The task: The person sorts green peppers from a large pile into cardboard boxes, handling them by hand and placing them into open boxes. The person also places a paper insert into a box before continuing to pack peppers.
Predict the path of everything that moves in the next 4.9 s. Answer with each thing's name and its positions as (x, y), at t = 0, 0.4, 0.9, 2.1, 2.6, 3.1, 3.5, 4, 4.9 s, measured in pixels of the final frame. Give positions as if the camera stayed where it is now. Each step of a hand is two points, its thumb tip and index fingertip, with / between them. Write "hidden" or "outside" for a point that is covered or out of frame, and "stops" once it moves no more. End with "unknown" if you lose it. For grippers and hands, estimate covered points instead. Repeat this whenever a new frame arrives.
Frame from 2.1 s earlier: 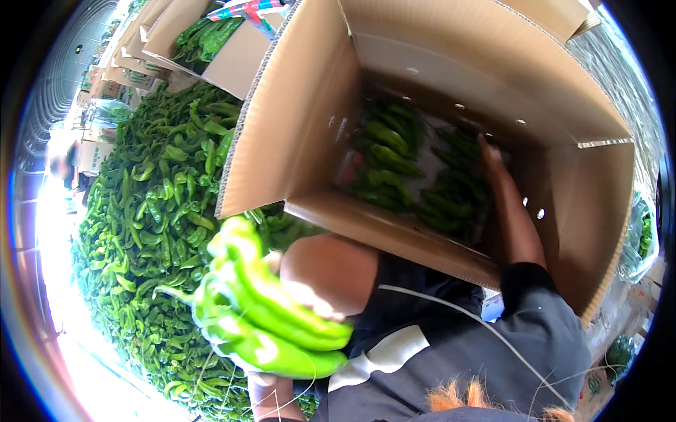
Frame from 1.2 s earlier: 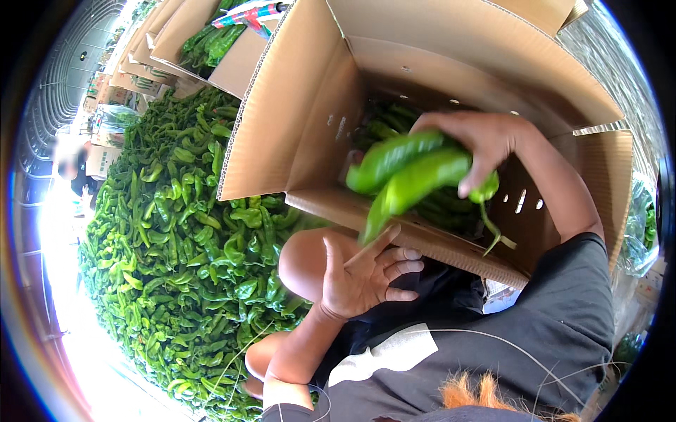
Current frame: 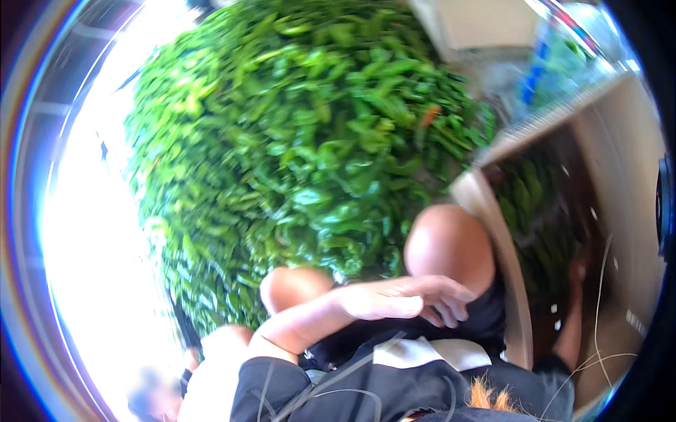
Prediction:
bunch of long green peppers: hidden hidden hidden (230, 244) (246, 241) (233, 236) (262, 237) (284, 230) (218, 269)
light green pepper: hidden hidden hidden (252, 201) (242, 197) (227, 191) (260, 158) (341, 129) hidden
left hand: (415, 302)/(463, 296) (282, 224)/(282, 210) (316, 230)/(302, 204) (224, 249)/(228, 237) (242, 238)/(244, 226) (242, 241)/(240, 217) (249, 232)/(264, 209) (277, 235)/(285, 209) (208, 274)/(210, 256)
right hand: (571, 253)/(576, 242) (434, 213)/(438, 150) (254, 154)/(252, 143) (248, 195)/(235, 190) (250, 202)/(246, 186) (244, 214)/(234, 200) (273, 200)/(268, 182) (337, 126)/(342, 123) (276, 200)/(268, 206)

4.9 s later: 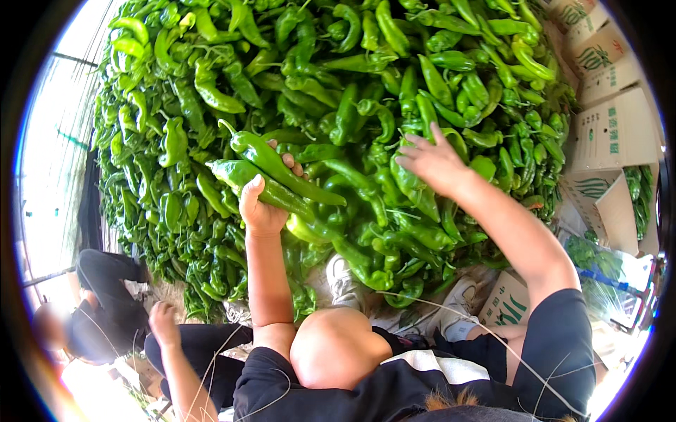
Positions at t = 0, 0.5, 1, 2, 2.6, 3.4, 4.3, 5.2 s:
bunch of long green peppers: (277, 179) (283, 190) (334, 198) (292, 186) (401, 218) (554, 381) (542, 416) (542, 416)
large pointed green pepper: hidden hidden hidden (450, 169) (546, 207) (568, 408) outside hidden
left hand: (256, 179)/(272, 143) (273, 188)/(292, 157) (335, 202)/(358, 168) (301, 199)/(306, 169) (399, 197)/(428, 176) (578, 375)/(585, 356) outside/(563, 407) outside/(556, 406)
right hand: (422, 160)/(403, 153) (413, 191)/(429, 163) (374, 212)/(397, 166) (467, 152)/(445, 151) (531, 233)/(542, 202) (560, 406)/(579, 400) (539, 417)/(565, 420) unknown

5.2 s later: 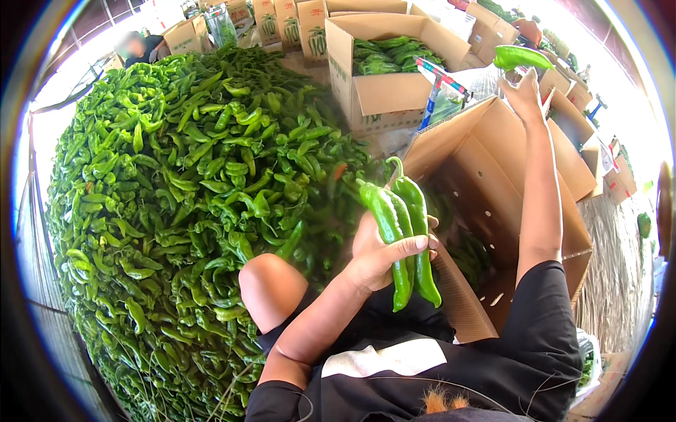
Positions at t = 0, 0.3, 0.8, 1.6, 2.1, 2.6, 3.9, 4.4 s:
bunch of long green peppers: (402, 232) (402, 269) (489, 226) (454, 275) (449, 277) hidden hidden hidden
pair of glossy green peppers: hidden hidden hidden hidden hidden (277, 225) (276, 239) (459, 184)
left hand: (423, 239)/(423, 212) (416, 255)/(432, 239) (300, 229)/(340, 228) (290, 245)/(303, 250) (286, 263)/(297, 263) (202, 241)/(211, 230) (246, 218)/(280, 218) (455, 262)/(436, 188)
right hand: (494, 81)/(506, 63) (432, 233)/(392, 223) (496, 243)/(505, 220) (439, 293)/(457, 272) (443, 297)/(457, 278) (464, 209)/(463, 190) (308, 227)/(269, 214) (469, 203)/(455, 185)

